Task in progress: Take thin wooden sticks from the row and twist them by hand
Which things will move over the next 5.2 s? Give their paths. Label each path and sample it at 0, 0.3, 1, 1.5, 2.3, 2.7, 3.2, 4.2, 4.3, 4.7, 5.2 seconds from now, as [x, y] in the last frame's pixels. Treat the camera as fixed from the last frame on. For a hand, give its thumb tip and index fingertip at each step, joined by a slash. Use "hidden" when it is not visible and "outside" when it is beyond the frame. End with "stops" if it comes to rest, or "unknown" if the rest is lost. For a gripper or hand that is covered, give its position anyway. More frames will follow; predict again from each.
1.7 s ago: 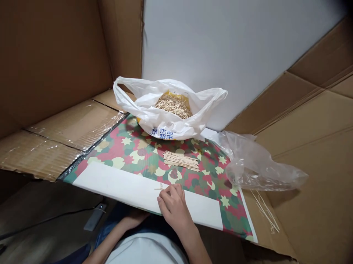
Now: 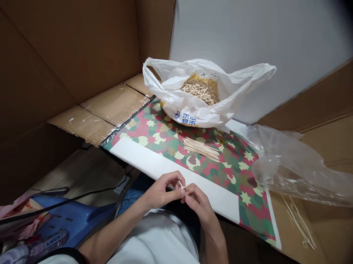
thin pale wooden stick: [182, 188] [184, 188] [181, 186] [188, 181] [186, 178] [188, 185] [186, 186] [185, 189] [184, 190] [183, 195] [186, 186]
left hand: [188, 192]/[184, 189] [186, 201]/[186, 191] [184, 190]/[182, 183] [177, 188]/[179, 170] [179, 182]/[184, 169] [179, 188]/[186, 179] [181, 188]/[185, 172] [188, 190]/[185, 191] [189, 192]/[185, 193] [188, 196]/[184, 198] [188, 185]/[184, 187]
right hand: [187, 196]/[185, 201] [184, 195]/[182, 198] [186, 189]/[187, 201] [190, 184]/[188, 191] [193, 182]/[189, 185] [197, 179]/[194, 179] [196, 181]/[194, 183] [189, 188]/[189, 191] [189, 190]/[190, 195] [189, 191]/[190, 201] [198, 190]/[191, 194]

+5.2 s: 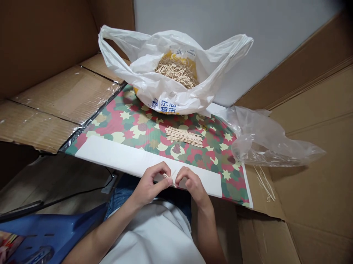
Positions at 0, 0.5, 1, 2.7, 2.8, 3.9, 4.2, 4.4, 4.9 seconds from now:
thin pale wooden stick: hidden hidden hidden hidden hidden hidden hidden [172, 152] [178, 162]
left hand: [172, 178]/[169, 180] [170, 182]/[169, 182] [170, 179]/[167, 185] [137, 164]/[142, 171] [138, 166]/[141, 176] [151, 172]/[151, 175] [148, 146]/[152, 153] [162, 144]/[164, 154] [172, 162]/[177, 159]
right hand: [182, 181]/[176, 185] [173, 187]/[176, 194] [172, 186]/[175, 194] [184, 109]/[188, 115] [184, 124]/[187, 129] [184, 133]/[185, 135] [192, 136]/[191, 141] [190, 153]/[189, 159] [181, 164]/[182, 169]

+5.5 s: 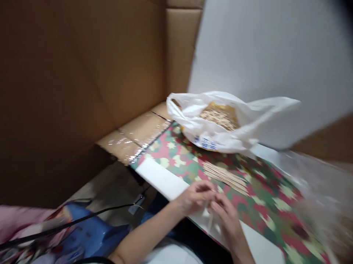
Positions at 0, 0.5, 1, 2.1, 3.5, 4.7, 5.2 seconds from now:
thin pale wooden stick: [211, 209] [208, 207] [205, 206] [209, 199] [219, 209] [221, 205] [221, 198]

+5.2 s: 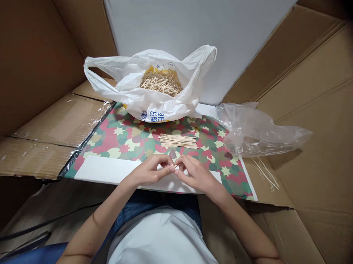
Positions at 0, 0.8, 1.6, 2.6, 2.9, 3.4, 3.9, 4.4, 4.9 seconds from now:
left hand: [177, 169]/[174, 173] [175, 167]/[174, 168] [175, 166]/[172, 172] [174, 166]/[173, 169] [174, 165]/[175, 170] [169, 168]/[172, 169] [170, 167]/[171, 170] [171, 162]/[173, 165] [167, 166]/[169, 167]
right hand: [176, 170]/[177, 169] [175, 166]/[179, 169] [177, 165]/[174, 167] [176, 168]/[177, 172] [177, 167]/[178, 169] [173, 168]/[175, 170] [175, 168]/[174, 167] [174, 165]/[176, 166] [171, 165]/[175, 167]

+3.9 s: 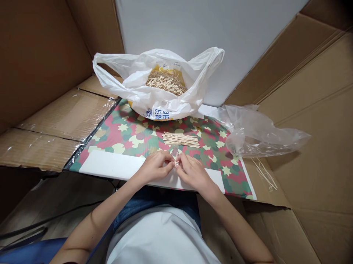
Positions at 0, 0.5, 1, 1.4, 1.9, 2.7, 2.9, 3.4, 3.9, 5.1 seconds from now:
thin pale wooden stick: [176, 161] [177, 158] [176, 158] [174, 157] [172, 163] [173, 165] [174, 166] [174, 170] [173, 163] [177, 178]
left hand: [174, 163]/[174, 166] [175, 159]/[177, 162] [172, 162]/[173, 163] [171, 162]/[172, 164] [169, 163]/[169, 166] [170, 163]/[169, 166] [169, 167]/[170, 170] [169, 168]/[169, 171] [171, 164]/[171, 165] [173, 176]/[174, 183]
right hand: [179, 164]/[177, 164] [178, 162]/[179, 163] [176, 161]/[179, 164] [174, 163]/[177, 166] [174, 164]/[176, 167] [175, 165]/[175, 168] [175, 167]/[176, 169] [179, 171]/[182, 175] [177, 165]/[179, 169] [183, 179]/[178, 184]

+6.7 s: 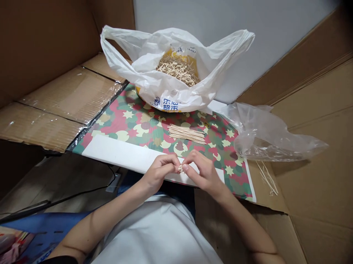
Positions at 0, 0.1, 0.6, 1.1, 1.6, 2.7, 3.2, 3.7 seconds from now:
thin pale wooden stick: [180, 169] [181, 173] [180, 171] [181, 165] [180, 169] [183, 165] [181, 166] [181, 181]
left hand: [178, 169]/[178, 173] [179, 171]/[178, 176] [179, 170]/[177, 175] [178, 170]/[179, 170] [170, 175]/[177, 164] [180, 159]/[177, 163] [181, 171]/[178, 177] [177, 180]/[176, 184]
right hand: [184, 165]/[184, 170] [183, 169]/[186, 175] [185, 166]/[184, 172] [184, 172]/[187, 167] [187, 169]/[189, 174] [191, 159]/[186, 163] [181, 166]/[184, 175] [183, 179]/[187, 186]

